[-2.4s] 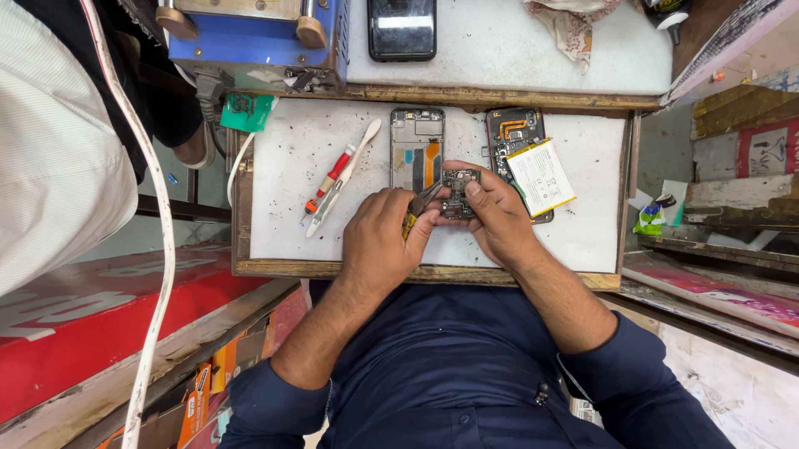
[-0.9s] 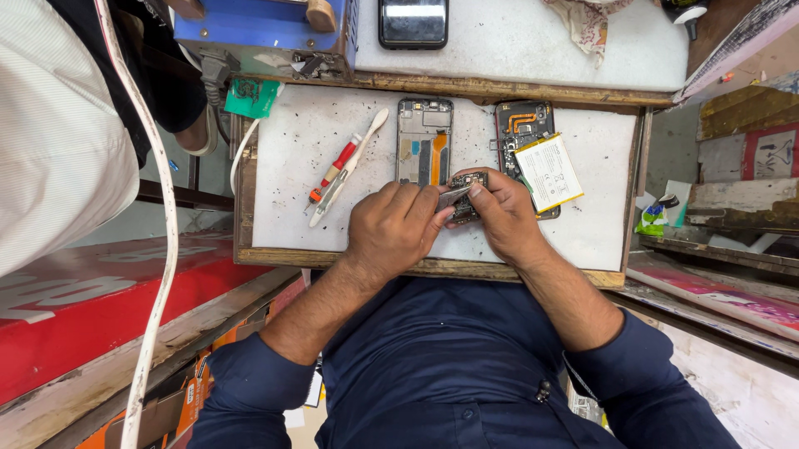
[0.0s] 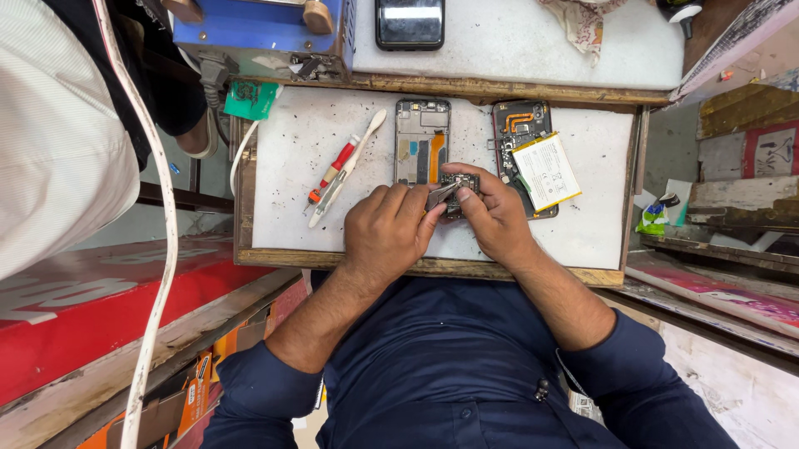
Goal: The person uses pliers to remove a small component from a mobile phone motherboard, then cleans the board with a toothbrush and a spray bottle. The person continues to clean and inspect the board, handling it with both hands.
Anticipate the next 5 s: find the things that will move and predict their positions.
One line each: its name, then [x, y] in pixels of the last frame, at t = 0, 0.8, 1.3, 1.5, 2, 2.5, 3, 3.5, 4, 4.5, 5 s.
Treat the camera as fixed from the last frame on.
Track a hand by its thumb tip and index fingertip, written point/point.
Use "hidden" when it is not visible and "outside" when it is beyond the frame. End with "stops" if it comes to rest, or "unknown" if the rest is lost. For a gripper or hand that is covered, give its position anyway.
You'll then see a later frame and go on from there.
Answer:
phone motherboard: [459, 195] [464, 186] [462, 185] [454, 190] [452, 182] [462, 171] [468, 185] [485, 178] [486, 178] [490, 182] [492, 184]
yellow-handled pliers: [436, 198] [421, 195] [441, 192] [436, 194] [428, 198] [444, 206] [448, 199] [455, 198] [458, 196] [469, 202] [465, 201]
left hand: [444, 209]/[425, 189] [435, 200]/[415, 184] [449, 205]/[428, 185] [435, 209]/[421, 184] [429, 217]/[415, 191] [456, 214]/[450, 212] [449, 218]/[435, 200] [454, 216]/[440, 192] [458, 215]/[446, 191] [466, 221]/[455, 190] [461, 219]/[453, 189]
right hand: [461, 193]/[446, 168] [482, 174]/[456, 148] [472, 184]/[455, 148] [475, 194]/[444, 170] [475, 180]/[455, 167] [469, 192]/[467, 163] [485, 215]/[488, 137] [499, 186]/[481, 153] [498, 183]/[481, 154] [493, 173]/[485, 167] [503, 170]/[494, 166]

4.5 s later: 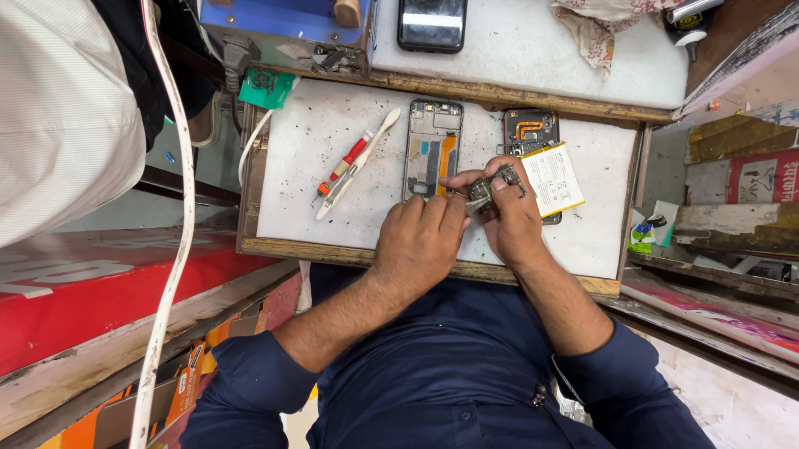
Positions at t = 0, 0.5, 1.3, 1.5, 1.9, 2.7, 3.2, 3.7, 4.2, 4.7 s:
phone motherboard: [492, 188] [494, 190] [488, 190] [490, 190] [493, 192] [491, 196] [490, 195] [535, 180] [503, 194] [509, 187]
yellow-handled pliers: [471, 206] [468, 204] [465, 203] [463, 202] [461, 202] [469, 203] [472, 203] [414, 170] [477, 204] [476, 204]
left hand: [467, 224]/[459, 194] [463, 222]/[456, 192] [468, 216]/[455, 191] [466, 216]/[455, 191] [464, 218]/[452, 195] [466, 220]/[454, 193] [454, 212]/[449, 201] [429, 174]/[418, 165] [479, 224]/[463, 199] [487, 213]/[469, 204]
right hand: [496, 179]/[488, 173] [506, 177]/[497, 172] [494, 181]/[489, 172] [496, 181]/[490, 176] [504, 182]/[495, 176] [507, 190]/[488, 181] [506, 187]/[485, 180] [562, 165]/[539, 170] [524, 186]/[503, 180] [534, 184]/[514, 175]

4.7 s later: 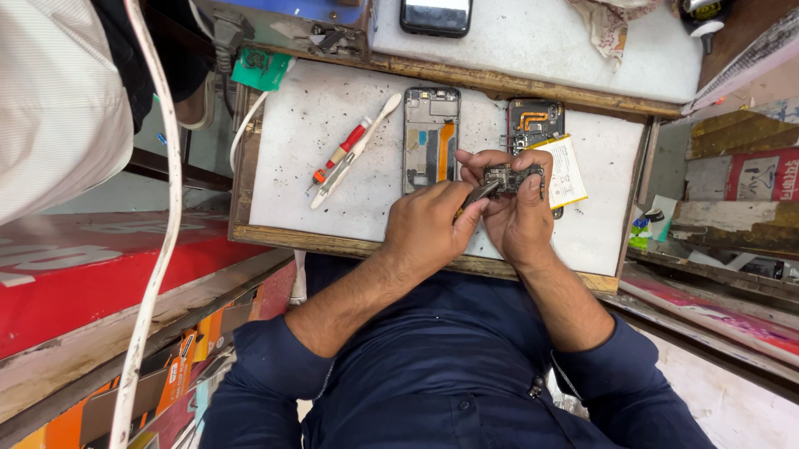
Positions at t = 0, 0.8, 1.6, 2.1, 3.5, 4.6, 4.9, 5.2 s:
phone motherboard: [509, 180] [511, 177] [504, 177] [492, 194] [495, 180] [462, 194] [479, 176] [484, 171]
yellow-handled pliers: [474, 196] [470, 197] [468, 189] [464, 204] [471, 192] [432, 195] [449, 200] [460, 192]
left hand: [486, 205]/[468, 196] [474, 212]/[458, 187] [472, 201]/[457, 192] [458, 210]/[448, 237] [471, 208]/[456, 183] [449, 197]/[442, 176] [458, 210]/[448, 193] [471, 204]/[457, 189]
right hand: [535, 177]/[515, 167] [541, 178]/[516, 162] [506, 177]/[509, 166] [498, 191]/[495, 182] [511, 168]/[505, 161] [472, 188]/[466, 176] [493, 178]/[496, 168] [490, 181]/[502, 169]

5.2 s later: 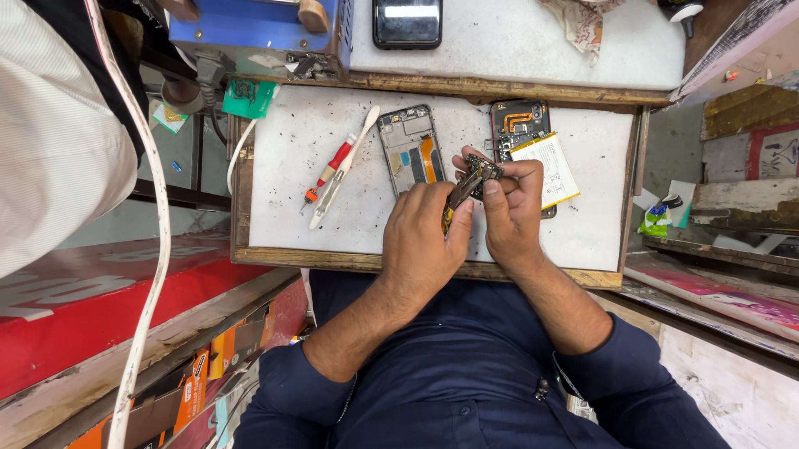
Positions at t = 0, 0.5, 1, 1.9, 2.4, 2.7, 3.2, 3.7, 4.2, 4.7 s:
phone motherboard: [481, 175] [474, 178] [472, 190] [470, 175] [470, 179] [465, 187] [463, 193] [474, 182] [453, 195] [453, 194]
yellow-handled pliers: [457, 197] [458, 190] [457, 197] [449, 189] [452, 193] [449, 201] [452, 207] [438, 202] [428, 195] [430, 197]
left hand: [469, 209]/[453, 195] [462, 205]/[445, 185] [458, 211]/[447, 185] [456, 201]/[434, 193] [461, 206]/[436, 199] [459, 210]/[437, 197] [461, 218]/[437, 212] [446, 215]/[421, 210] [411, 199]/[415, 182] [424, 206]/[412, 186]
right hand: [487, 184]/[499, 171] [485, 184]/[479, 149] [490, 187]/[465, 167] [492, 174]/[476, 140] [470, 192]/[471, 155] [468, 196]/[467, 161] [468, 198]/[469, 164] [472, 190]/[486, 151] [447, 206]/[456, 147] [451, 200]/[443, 158]

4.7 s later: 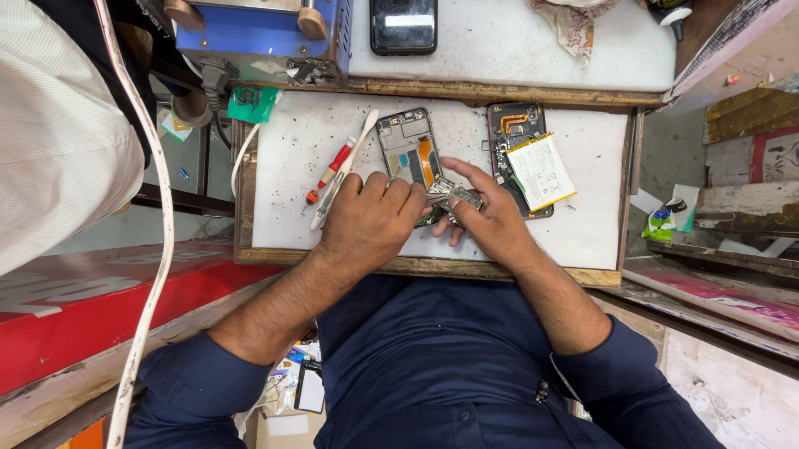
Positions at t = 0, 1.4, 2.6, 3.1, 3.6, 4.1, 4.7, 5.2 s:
left hand: [425, 209]/[413, 189] [429, 219]/[409, 213] [421, 203]/[420, 182] [427, 212]/[434, 207] [440, 209]/[443, 208] [454, 208]/[445, 202] [450, 215]/[438, 218] [433, 218]/[426, 187]
right hand: [451, 203]/[443, 162] [449, 204]/[433, 178] [456, 199]/[447, 156] [463, 194]/[461, 146] [459, 199]/[463, 153] [462, 201]/[474, 164] [456, 203]/[471, 187] [446, 205]/[442, 167]

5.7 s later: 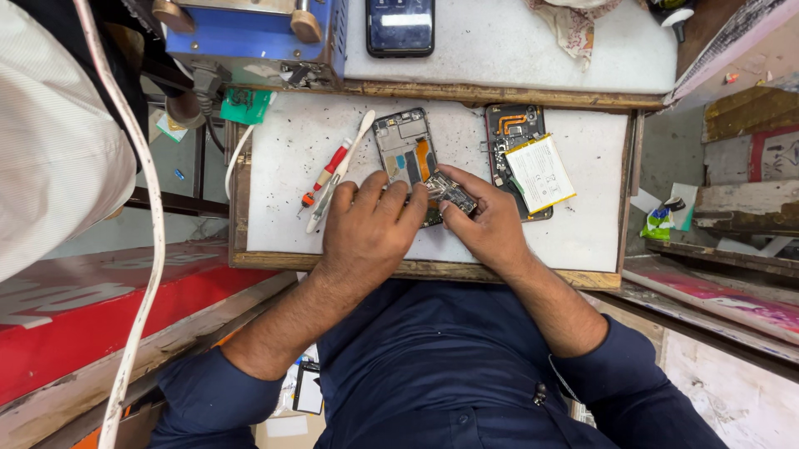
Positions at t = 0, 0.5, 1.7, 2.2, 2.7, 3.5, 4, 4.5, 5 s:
phone motherboard: [449, 193] [449, 197] [454, 202] [450, 208] [452, 198] [452, 179] [451, 185] [468, 200] [463, 229]
yellow-handled pliers: [429, 195] [431, 200] [429, 208] [422, 211] [422, 201] [426, 178] [423, 186] [432, 208] [431, 233]
left hand: [413, 208]/[416, 185] [426, 213]/[416, 190] [429, 217]/[417, 221] [421, 225]/[412, 232] [423, 217]/[407, 196] [425, 192]/[412, 168] [422, 199]/[410, 174] [435, 218]/[424, 215] [419, 238]/[422, 261]
right hand: [443, 206]/[440, 166] [443, 208]/[437, 173] [458, 206]/[443, 185] [452, 215]/[436, 192] [456, 203]/[443, 178] [459, 186]/[452, 152] [459, 190]/[447, 159] [461, 206]/[442, 182] [462, 235]/[441, 215]

